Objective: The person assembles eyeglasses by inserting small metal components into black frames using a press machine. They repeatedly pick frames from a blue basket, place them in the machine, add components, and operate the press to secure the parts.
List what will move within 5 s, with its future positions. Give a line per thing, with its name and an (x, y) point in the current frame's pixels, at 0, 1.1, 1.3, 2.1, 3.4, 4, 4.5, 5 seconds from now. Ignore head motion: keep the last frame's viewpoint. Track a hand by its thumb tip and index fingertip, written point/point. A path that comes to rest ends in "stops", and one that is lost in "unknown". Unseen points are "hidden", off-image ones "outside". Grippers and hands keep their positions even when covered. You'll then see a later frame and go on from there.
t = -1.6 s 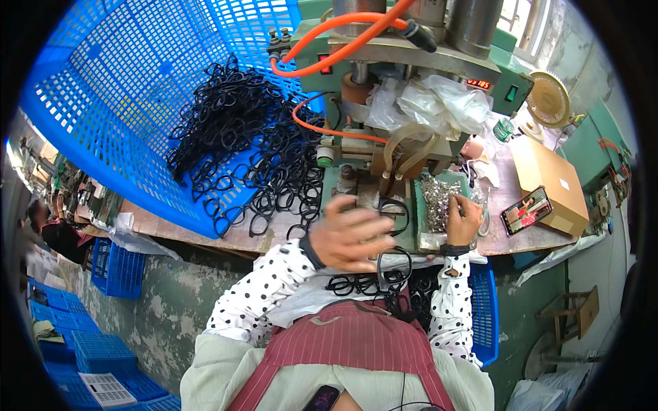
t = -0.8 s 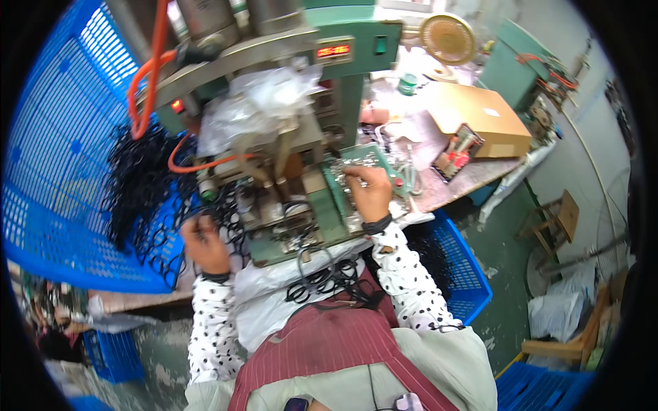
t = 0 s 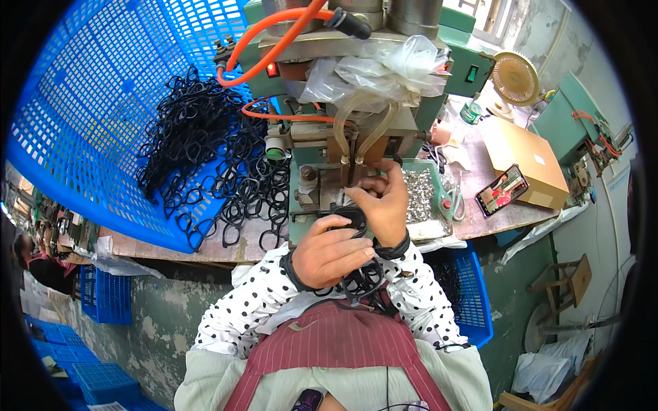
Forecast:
black eyeglass frame: (355, 245) (370, 235) (370, 235) (363, 237) hidden hidden hidden hidden
black eyeglass frame: hidden hidden hidden (286, 215) (363, 244) (353, 236) (353, 236) (361, 242)
black eyeglass frame: hidden hidden hidden hidden hidden hidden (233, 170) (335, 225)
left hand: (357, 258)/(371, 249) (250, 165)/(246, 158) (242, 162)/(236, 154) (291, 208)/(285, 189) (357, 247)/(379, 235) (291, 206)/(297, 199) (242, 180)/(246, 171) (348, 238)/(360, 224)
right hand: (349, 189)/(369, 164) (422, 189)/(424, 186) (420, 187)/(421, 183) (364, 195)/(375, 176) (429, 196)/(435, 191) (417, 195)/(422, 197) (415, 196)/(416, 194) (370, 201)/(369, 184)

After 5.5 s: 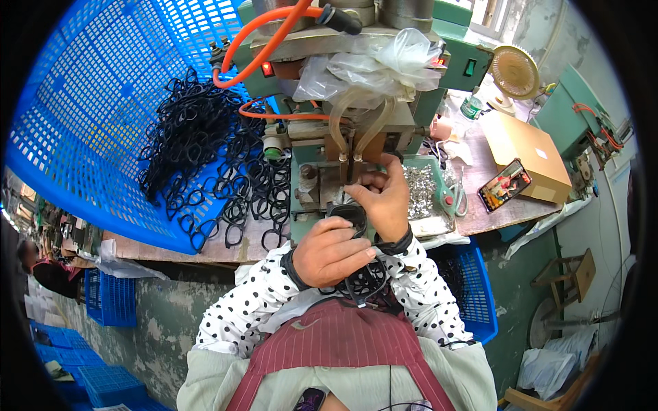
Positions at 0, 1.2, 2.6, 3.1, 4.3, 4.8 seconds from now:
black eyeglass frame: (355, 247) (371, 232) hidden hidden hidden hidden
black eyeglass frame: hidden hidden (303, 241) (363, 238) (346, 235) (363, 240)
left hand: (358, 260)/(373, 248) (265, 187)/(242, 174) (307, 231)/(313, 223) (360, 246)/(371, 231) (243, 189)/(235, 183) (367, 248)/(371, 225)
right hand: (350, 185)/(369, 159) (425, 183)/(426, 179) (354, 187)/(373, 160) (411, 194)/(417, 188) (404, 182)/(403, 178) (357, 193)/(369, 174)

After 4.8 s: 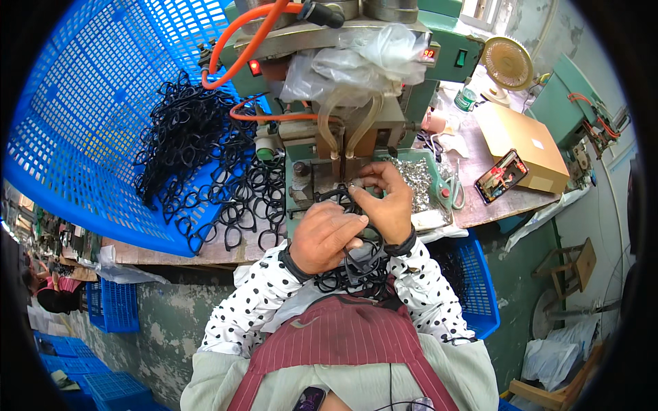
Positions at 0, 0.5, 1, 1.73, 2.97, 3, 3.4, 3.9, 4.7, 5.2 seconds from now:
black eyeglass frame: (337, 221) (361, 233) (368, 230) (363, 230) hidden hidden hidden hidden hidden hidden
black eyeglass frame: hidden hidden hidden hidden hidden hidden hidden hidden (344, 217) (364, 237)
left hand: (363, 243)/(365, 220) (355, 246)/(377, 233) (353, 248)/(377, 234) (248, 179)/(250, 174) (355, 245)/(378, 233) (354, 243)/(377, 232) (359, 246)/(379, 234) (256, 213)/(253, 211) (354, 235)/(371, 217) (357, 250)/(378, 237)
right hand: (352, 189)/(363, 169) (404, 169)/(415, 156) (416, 182)/(421, 184) (418, 182)/(418, 179) (414, 174)/(423, 165) (420, 178)/(428, 170) (414, 179)/(418, 178) (423, 176)/(422, 172) (356, 192)/(365, 171) (358, 181)/(376, 155)

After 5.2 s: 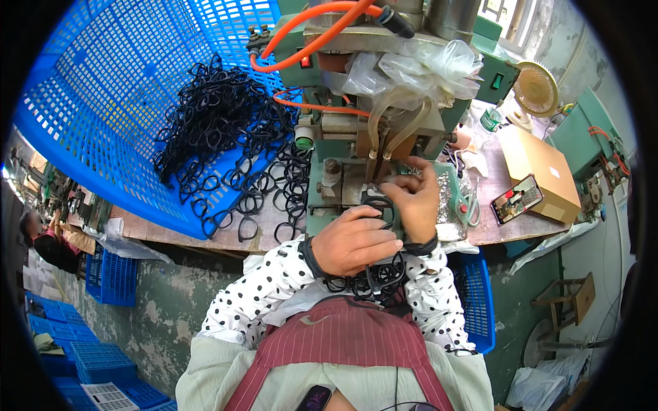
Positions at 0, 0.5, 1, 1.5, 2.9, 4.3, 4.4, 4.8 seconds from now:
black eyeglass frame: hidden hidden hidden (247, 163) (383, 237) (381, 235) (381, 235) hidden
black eyeglass frame: hidden hidden hidden hidden hidden (359, 225) (365, 221) (367, 256)
left hand: (376, 252)/(400, 242) (375, 250)/(399, 239) (253, 173)/(241, 171) (250, 168)/(239, 160) (376, 249)/(401, 239) (359, 233)/(381, 218) (368, 240)/(391, 222) (370, 264)/(389, 251)
right hand: (384, 186)/(404, 162) (435, 208)/(442, 206) (442, 195)/(444, 193) (419, 193)/(419, 185) (429, 198)/(434, 196) (393, 198)/(394, 190) (386, 196)/(386, 187) (369, 186)/(392, 169)

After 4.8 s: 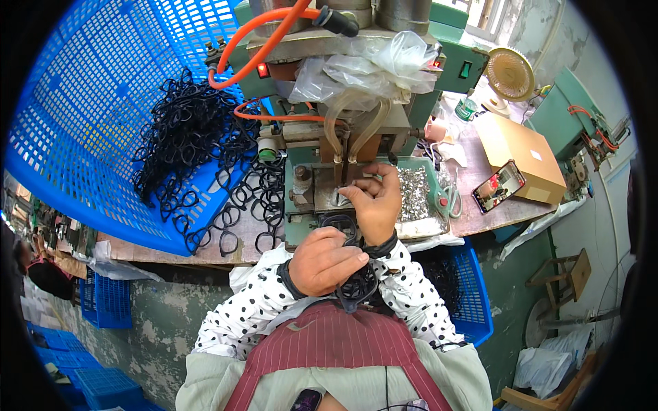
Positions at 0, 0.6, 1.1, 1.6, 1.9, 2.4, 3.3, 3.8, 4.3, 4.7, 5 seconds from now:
black eyeglass frame: (347, 259) (360, 238) (359, 236) (359, 236) (359, 236) hidden hidden hidden hidden hidden hidden
black eyeglass frame: hidden hidden hidden (250, 199) (304, 210) (342, 244) (362, 236) (349, 238) (349, 238) (362, 237) hidden
black eyeglass frame: hidden hidden hidden hidden hidden hidden hidden hidden (242, 208) (340, 220) (350, 249)
left hand: (351, 266)/(367, 253) (354, 253)/(377, 241) (303, 237)/(302, 225) (262, 211)/(260, 207) (313, 224)/(329, 209) (352, 255)/(369, 244) (356, 250)/(377, 237) (224, 219)/(213, 223) (246, 202)/(243, 192) (350, 241)/(367, 227) (352, 260)/(369, 246)
right hand: (344, 188)/(365, 169) (418, 207)/(429, 203) (421, 192)/(424, 188) (417, 190)/(419, 188) (381, 189)/(383, 178) (347, 188)/(362, 168) (414, 183)/(415, 181) (412, 187)/(412, 179) (402, 176)/(401, 173) (354, 192)/(359, 177) (343, 187)/(364, 159)

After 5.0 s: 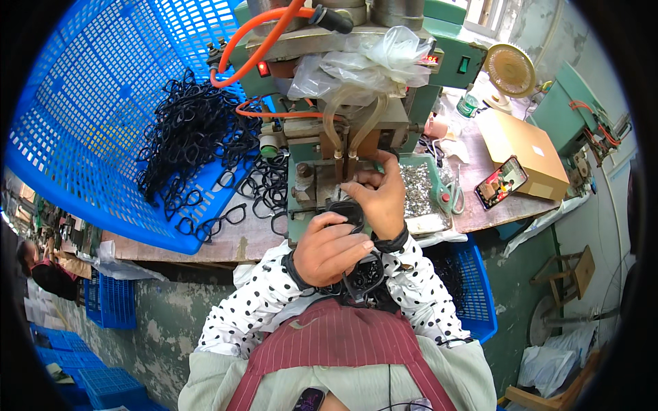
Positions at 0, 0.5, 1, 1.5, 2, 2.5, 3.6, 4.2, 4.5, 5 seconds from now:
black eyeglass frame: (353, 245) (354, 235) (355, 232) (355, 232) (360, 232) hidden hidden hidden hidden hidden
black eyeglass frame: hidden hidden hidden hidden (230, 186) (274, 192) (366, 232) (366, 232) (366, 232) (372, 253)
black eyeglass frame: hidden hidden hidden hidden hidden hidden hidden (236, 180) (292, 201) (345, 215)
left hand: (355, 256)/(372, 242) (346, 247)/(369, 234) (237, 211)/(227, 207) (246, 202)/(239, 208) (237, 195)/(232, 193) (266, 186)/(267, 175) (357, 250)/(364, 231) (235, 181)/(234, 185) (289, 205)/(285, 188) (362, 249)/(373, 228)
right hand: (346, 184)/(366, 156) (401, 192)/(408, 186) (405, 185)/(411, 184) (418, 185)/(417, 182) (370, 196)/(367, 186) (347, 184)/(366, 157) (417, 179)/(419, 178) (421, 183)/(420, 178) (397, 181)/(397, 172) (356, 189)/(371, 167)

